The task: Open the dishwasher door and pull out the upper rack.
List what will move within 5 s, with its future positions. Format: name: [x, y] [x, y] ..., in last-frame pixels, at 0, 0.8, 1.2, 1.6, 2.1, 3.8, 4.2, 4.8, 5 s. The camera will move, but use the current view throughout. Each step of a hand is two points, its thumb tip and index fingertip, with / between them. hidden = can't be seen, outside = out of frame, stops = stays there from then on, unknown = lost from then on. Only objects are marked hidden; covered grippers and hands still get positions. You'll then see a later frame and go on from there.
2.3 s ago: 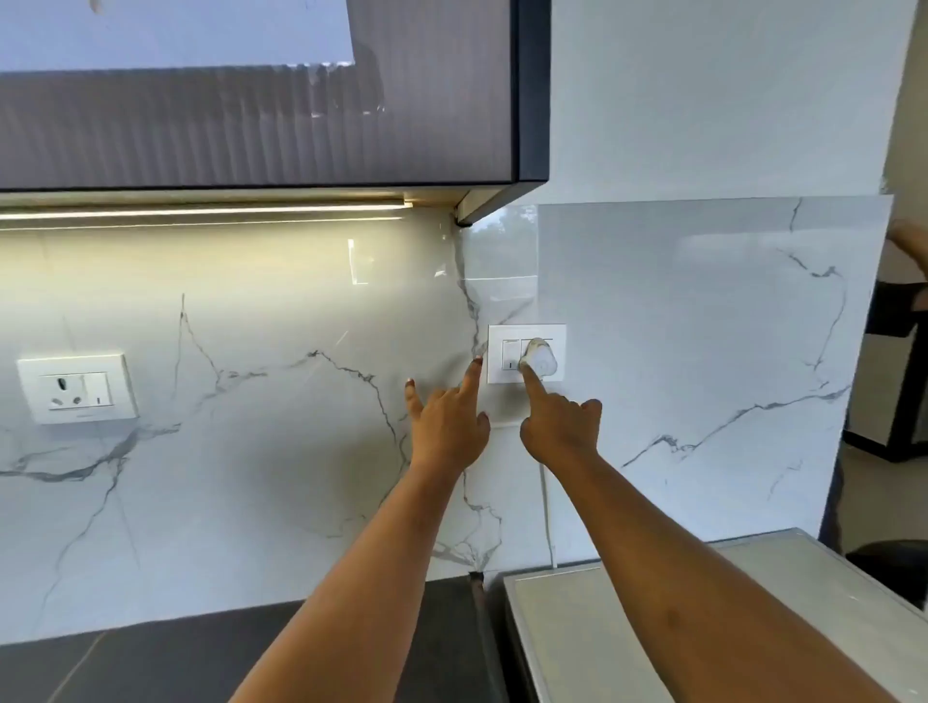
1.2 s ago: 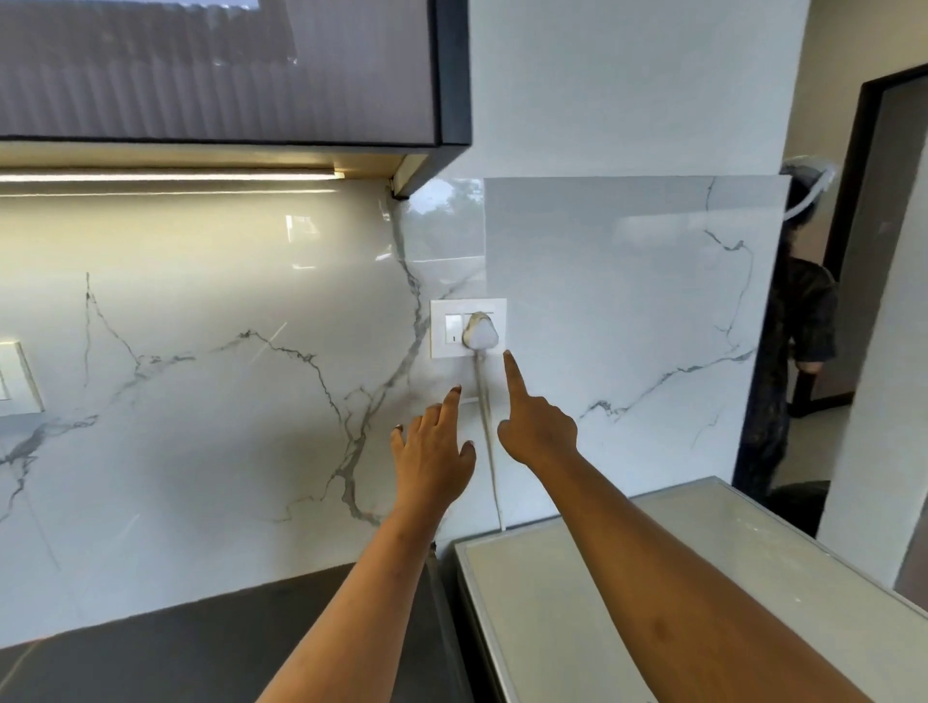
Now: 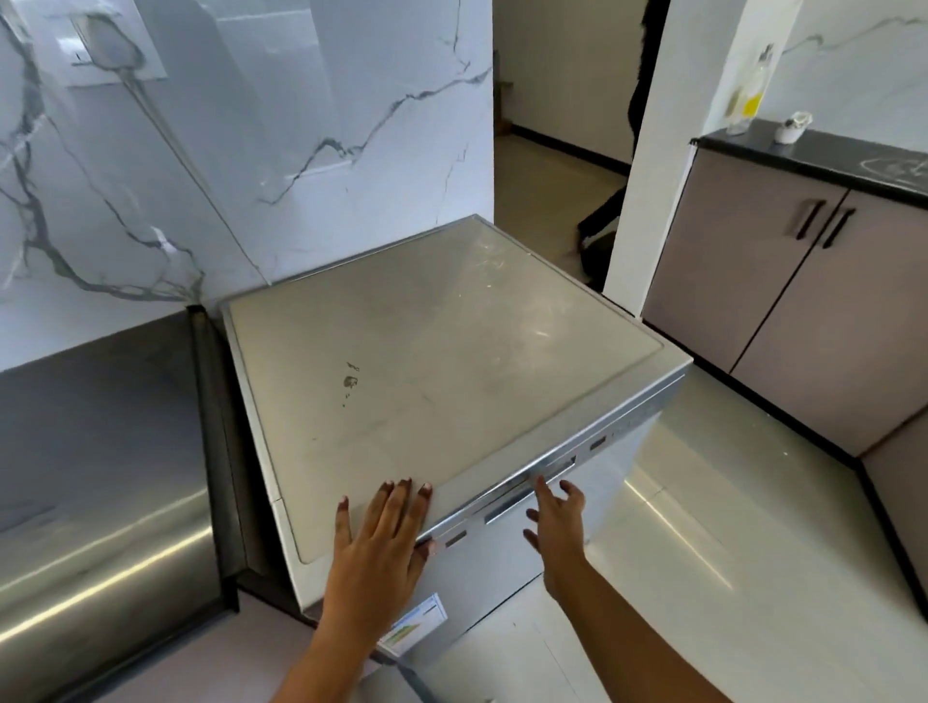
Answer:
silver dishwasher door: [529, 529] [515, 544] [515, 556] [522, 551] [540, 567] outside outside outside outside
left hand: [427, 527]/[417, 498] [426, 555]/[419, 491] [421, 561]/[418, 493] [421, 554]/[418, 491] [483, 625]/[458, 573] outside outside outside outside
right hand: [538, 478]/[552, 480] [523, 473]/[507, 483] [520, 473]/[505, 484] [519, 473]/[507, 484] [580, 543]/[621, 541] unknown

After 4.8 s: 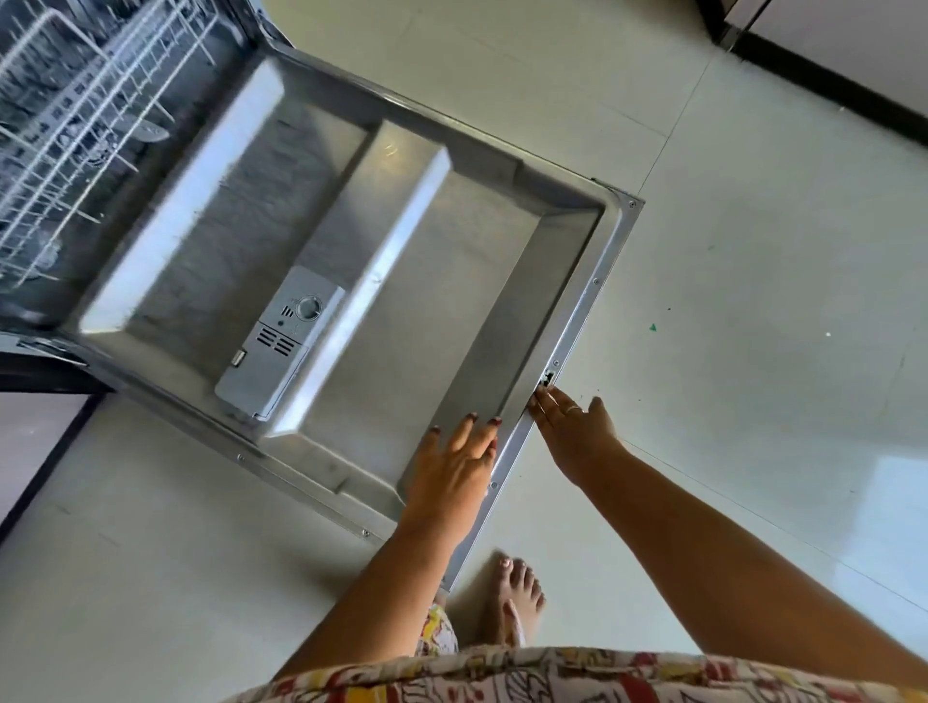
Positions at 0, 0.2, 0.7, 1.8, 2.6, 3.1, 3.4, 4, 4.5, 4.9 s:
left hand: [486, 475]/[496, 425] [475, 461]/[496, 425] [431, 439]/[395, 375] outside unknown

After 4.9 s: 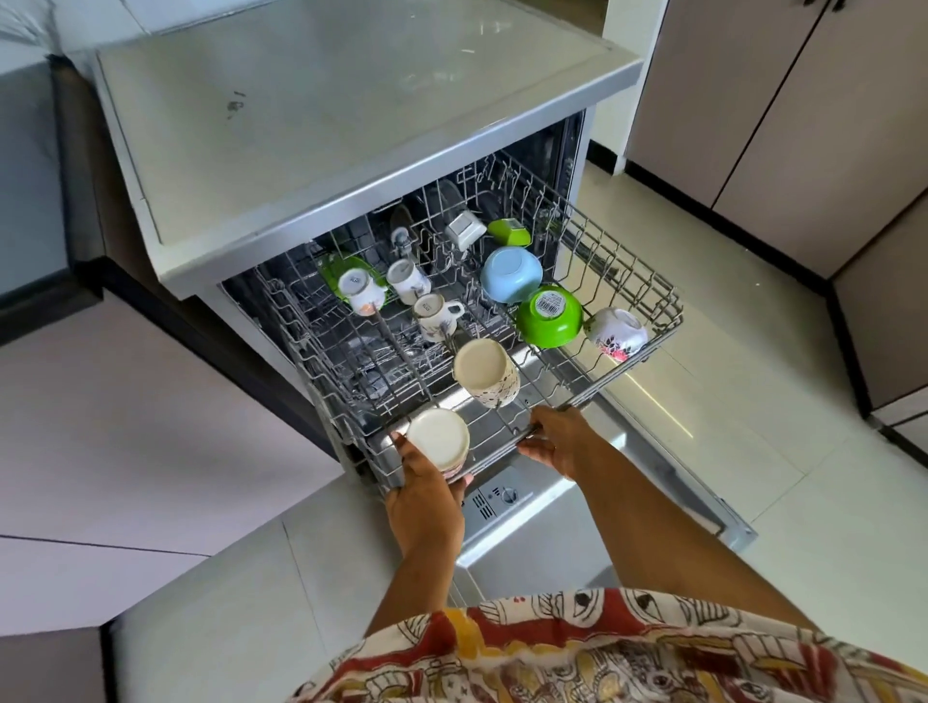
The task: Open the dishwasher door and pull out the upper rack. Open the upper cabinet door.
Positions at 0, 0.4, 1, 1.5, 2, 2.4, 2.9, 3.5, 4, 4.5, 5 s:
wire dishwasher rack: [467, 319] [479, 331] [489, 334] [457, 333] stops
left hand: [462, 472]/[394, 435] [482, 502]/[408, 461] [489, 519]/[418, 458] [444, 417]/[368, 366] outside unknown
right hand: [529, 420]/[532, 417] [546, 444]/[545, 440] [552, 462]/[555, 458] [530, 371]/[548, 357] [168, 143]/[197, 29] unknown

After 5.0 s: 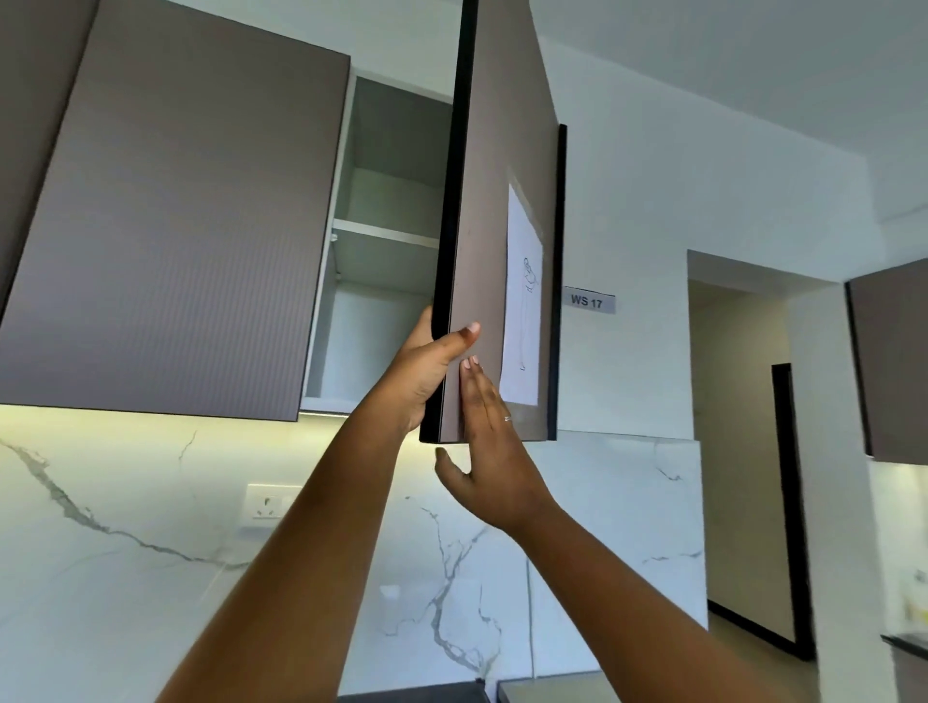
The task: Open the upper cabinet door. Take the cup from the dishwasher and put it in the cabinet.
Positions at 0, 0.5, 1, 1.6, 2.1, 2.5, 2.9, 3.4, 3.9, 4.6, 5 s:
brown cabinet door with a paper drawing: [505, 232] [601, 222] [656, 235] [659, 244] [657, 238] [574, 280] stops
left hand: [480, 323]/[467, 303] [657, 326]/[645, 302] [768, 432]/[767, 370] [780, 442]/[787, 384] [795, 479]/[782, 421] outside/[787, 696] outside outside outside outside outside
right hand: [443, 444]/[461, 364] [661, 329]/[695, 277] [792, 375]/[849, 316] [814, 389]/[869, 336] [808, 456]/[874, 380] outside outside outside outside outside outside

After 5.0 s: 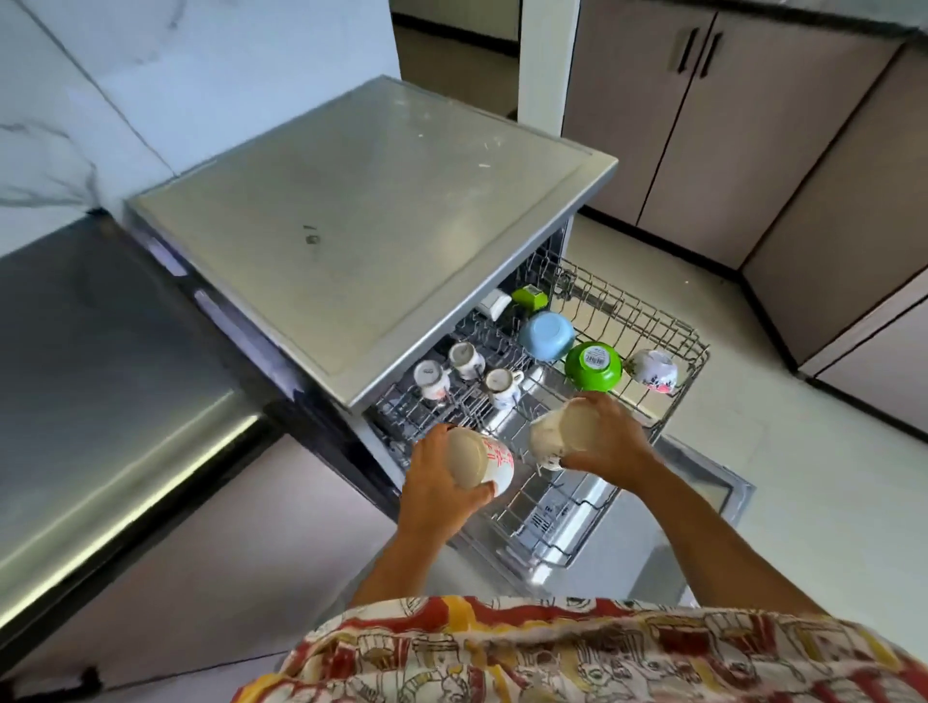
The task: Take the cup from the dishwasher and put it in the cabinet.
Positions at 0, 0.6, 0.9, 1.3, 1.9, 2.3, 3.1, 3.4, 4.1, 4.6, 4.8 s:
white mug with red flowers: [480, 462] outside hidden hidden hidden hidden hidden hidden hidden hidden hidden
cream mug with black geometric pattern: [563, 433] outside hidden hidden hidden hidden hidden hidden hidden hidden hidden
left hand: [498, 484]/[447, 422] outside unknown
right hand: [552, 464]/[574, 399] outside/[79, 314] unknown

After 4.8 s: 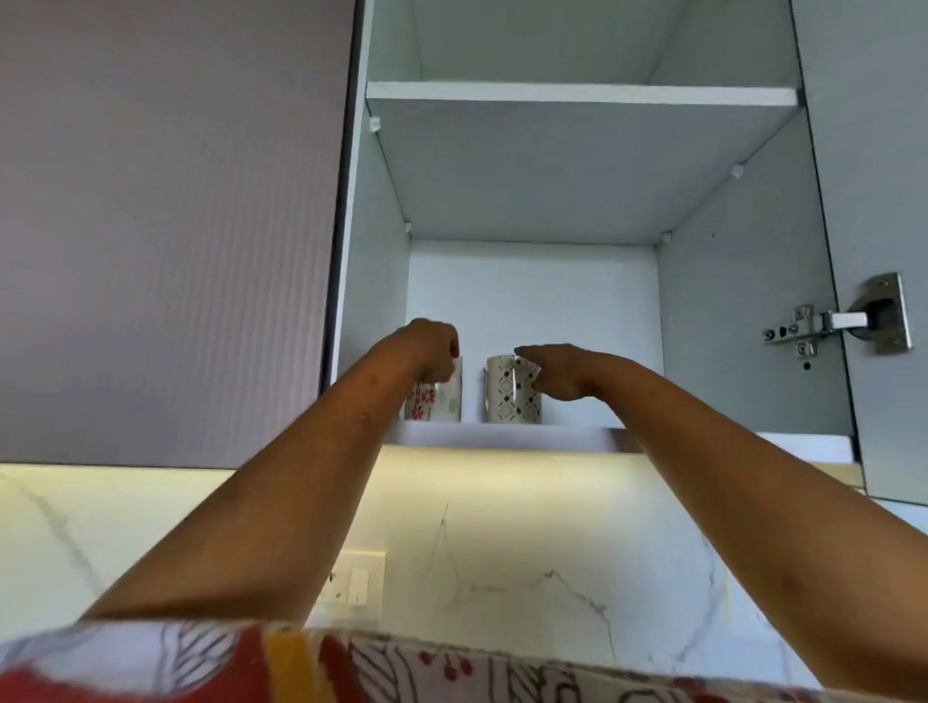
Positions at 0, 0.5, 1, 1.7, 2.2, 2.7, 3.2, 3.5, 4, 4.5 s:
left hand: [442, 369]/[450, 351] [519, 497]/[506, 451] outside unknown
right hand: [539, 378]/[525, 346] [588, 487]/[559, 438] outside unknown

